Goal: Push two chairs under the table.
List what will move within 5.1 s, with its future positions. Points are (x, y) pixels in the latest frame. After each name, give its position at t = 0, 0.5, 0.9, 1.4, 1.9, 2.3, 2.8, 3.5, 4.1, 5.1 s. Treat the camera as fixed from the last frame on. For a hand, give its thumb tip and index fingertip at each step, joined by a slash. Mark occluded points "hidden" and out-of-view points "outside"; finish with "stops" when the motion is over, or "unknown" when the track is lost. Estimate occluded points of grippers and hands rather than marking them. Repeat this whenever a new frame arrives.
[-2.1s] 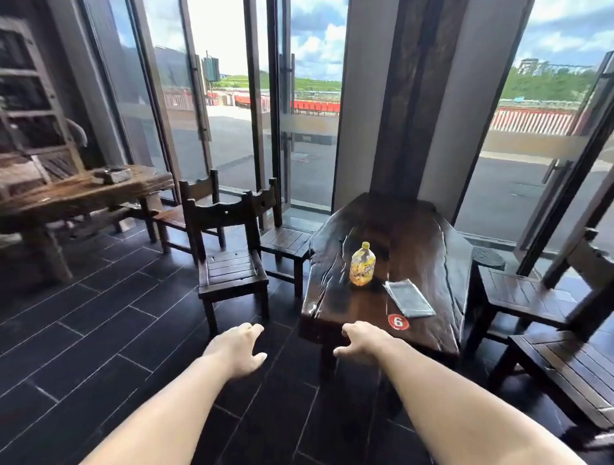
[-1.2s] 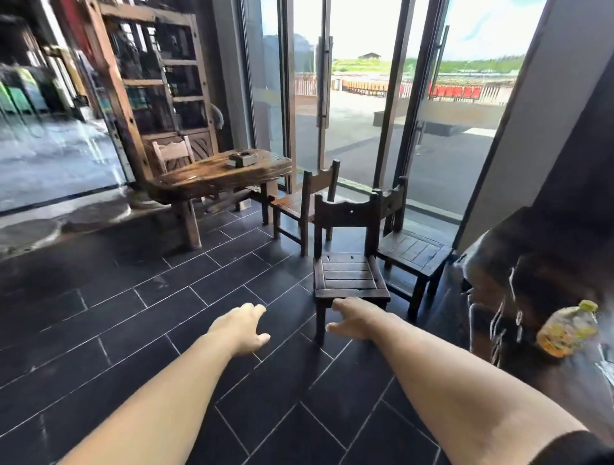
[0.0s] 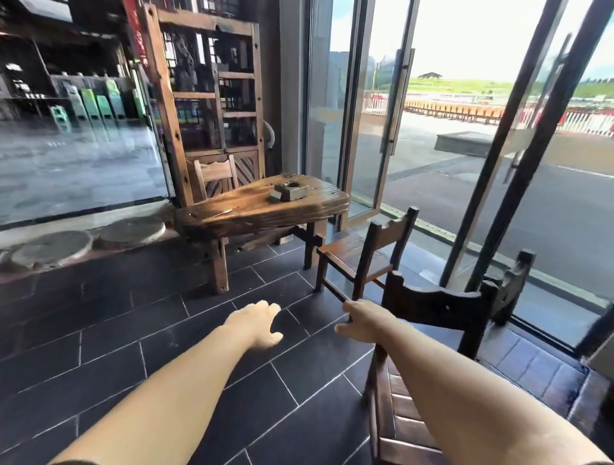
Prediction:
wooden chair with slatted seat: (422, 369) (422, 369) (422, 369) (422, 369) (422, 369) (422, 369) (422, 369) (422, 369) (427, 404) (421, 413)
left hand: (282, 332)/(278, 308) (280, 235)/(280, 225) (305, 209)/(304, 201) (347, 190)/(347, 186) (390, 188)/(396, 186) (421, 200)/(431, 199) (468, 233)/(480, 238) (493, 275)/(507, 288) (458, 275)/(465, 287) (447, 285)/(460, 302)
right hand: (336, 326)/(348, 316) (320, 237)/(328, 232) (337, 212)/(344, 209) (373, 195)/(380, 196) (409, 196)/(420, 200) (431, 210)/(443, 218) (461, 250)/(473, 263) (459, 278)/(459, 294) (440, 279)/(434, 291) (434, 289)/(419, 295)

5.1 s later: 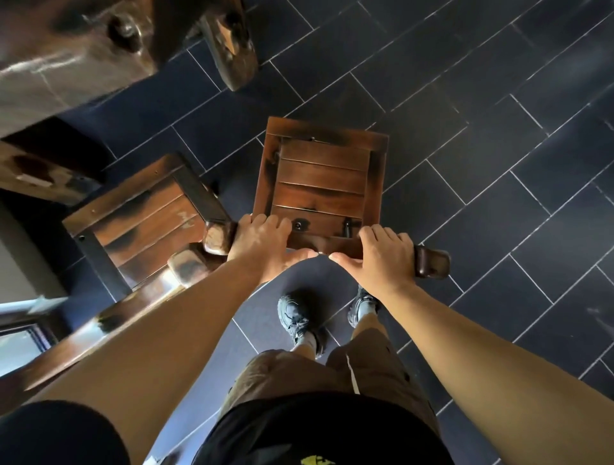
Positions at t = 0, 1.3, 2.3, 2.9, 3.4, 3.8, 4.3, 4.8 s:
wooden chair with slatted seat: (321, 197) (297, 156) (276, 143) (273, 137) (247, 114) (225, 90) (211, 78) (211, 82)
left hand: (314, 249)/(283, 232) (319, 210)/(285, 214) (319, 178)/(281, 200) (314, 171)/(280, 187) (279, 132)/(248, 143) (250, 96)/(221, 116) (228, 72)/(200, 90) (222, 69)/(195, 88)
right hand: (334, 253)/(366, 245) (338, 202)/(365, 184) (326, 166)/(340, 143) (323, 158)/(340, 138) (289, 119)/(306, 102) (261, 87)/(277, 73) (237, 64)/(257, 50) (232, 62)/(254, 48)

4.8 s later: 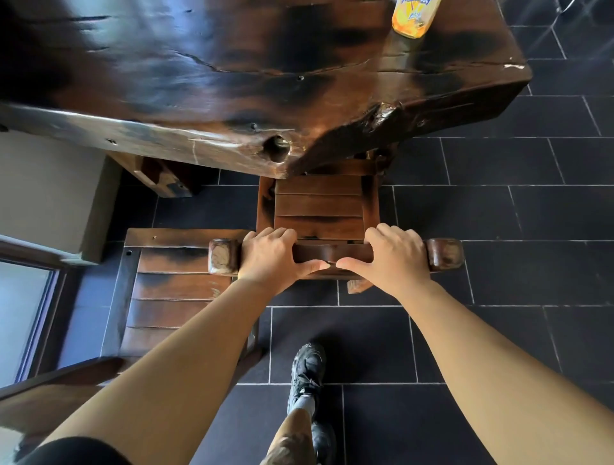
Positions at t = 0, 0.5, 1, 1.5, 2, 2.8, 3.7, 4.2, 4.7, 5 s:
wooden chair with slatted seat: (319, 216) (319, 215) (327, 232) stops
wooden chair with dark-edged slatted seat: (173, 302) (173, 302) (173, 302) (173, 302) (173, 302) (173, 307) (178, 299) (178, 277) (180, 251) (178, 240)
left hand: (324, 260)/(291, 249) (325, 262)/(297, 249) (310, 351)/(297, 299) outside/(245, 415) outside/(66, 411) outside (18, 438)/(10, 412) (29, 387)/(33, 361) (51, 331)/(47, 311) (58, 309)/(52, 288)
right hand: (339, 259)/(371, 248) (342, 259)/(367, 242) (377, 342)/(395, 294) outside/(364, 401) outside/(173, 408) outside/(48, 426) (45, 436)/(105, 410) (65, 381)/(117, 355) (84, 327)/(127, 304) (88, 306)/(132, 287)

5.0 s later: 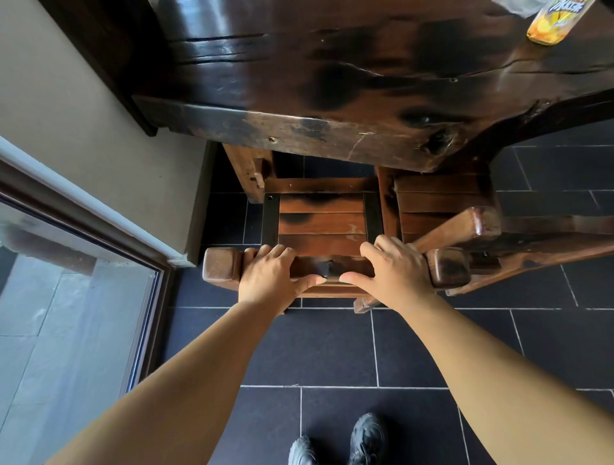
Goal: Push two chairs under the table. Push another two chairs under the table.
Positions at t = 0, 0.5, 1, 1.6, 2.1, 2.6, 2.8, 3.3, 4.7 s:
wooden chair with dark-edged slatted seat: (321, 233) (321, 212) (323, 208) (323, 221) (325, 235) (325, 235) (325, 235) (325, 235) hidden
left hand: (318, 274)/(297, 258) (318, 241)/(297, 230) (319, 234)/(297, 225) (318, 257)/(305, 216) (341, 387)/(311, 300) (439, 394)/(413, 306) (567, 349)/(545, 272) outside outside
right hand: (344, 272)/(370, 257) (342, 238)/(365, 225) (342, 229)/(365, 218) (362, 261)/(377, 217) (432, 371)/(446, 301) (555, 407)/(568, 319) outside outside outside

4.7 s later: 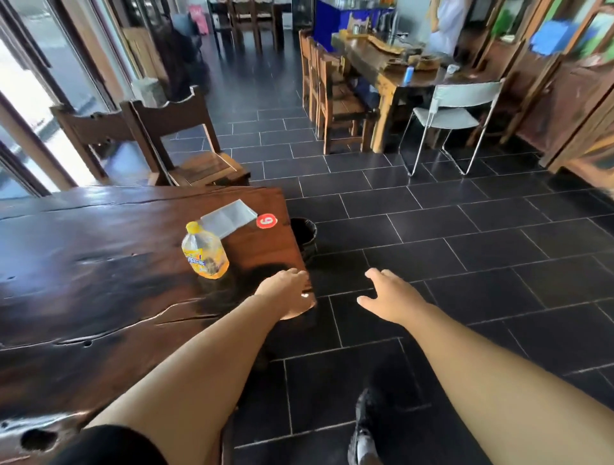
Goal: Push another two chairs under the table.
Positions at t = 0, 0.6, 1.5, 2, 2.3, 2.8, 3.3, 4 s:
left hand: (315, 298)/(305, 285) (347, 199)/(333, 192) (311, 129)/(302, 127) (300, 103)/(291, 103) (293, 93)/(284, 92) (262, 86)/(254, 87) (232, 73)/(223, 73) (194, 69)/(185, 73)
right hand: (360, 295)/(367, 274) (381, 189)/(382, 178) (329, 120)/(328, 116) (313, 94)/(310, 92) (306, 86)/(303, 85) (273, 78)/(270, 77) (240, 67)/(236, 67) (197, 58)/(190, 58)

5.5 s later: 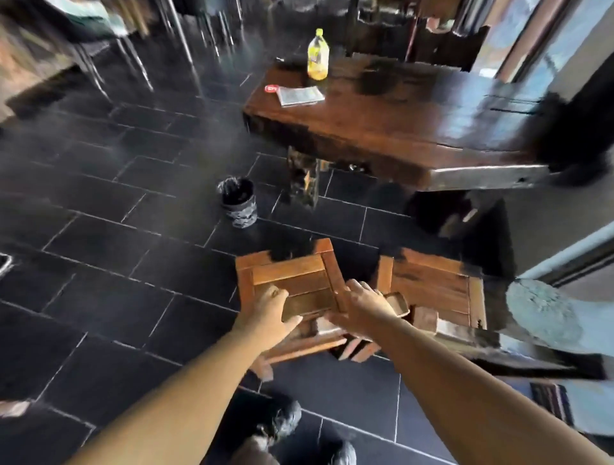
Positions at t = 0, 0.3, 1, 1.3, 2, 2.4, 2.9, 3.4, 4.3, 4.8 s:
wooden chair with one lighter seat slat: (293, 292) (292, 300) (295, 300) (296, 296) (315, 282) (319, 276) (322, 274) (326, 262) (332, 227) (336, 216)
left hand: (302, 315)/(287, 292) (310, 338)/(285, 313) (308, 337)/(279, 339) (305, 334)/(278, 334) (303, 300)/(280, 291) (304, 291)/(282, 282) (309, 286)/(286, 280) (315, 267)/(294, 261) (328, 213)/(308, 213) (330, 201)/(312, 199)
right hand: (327, 314)/(333, 283) (326, 330)/(334, 298) (324, 330)/(342, 304) (324, 326)/(347, 312) (316, 304)/(347, 288) (317, 294)/(346, 296) (324, 292)/(350, 297) (328, 268)/(352, 272) (338, 215)/(359, 216) (340, 198)/(358, 206)

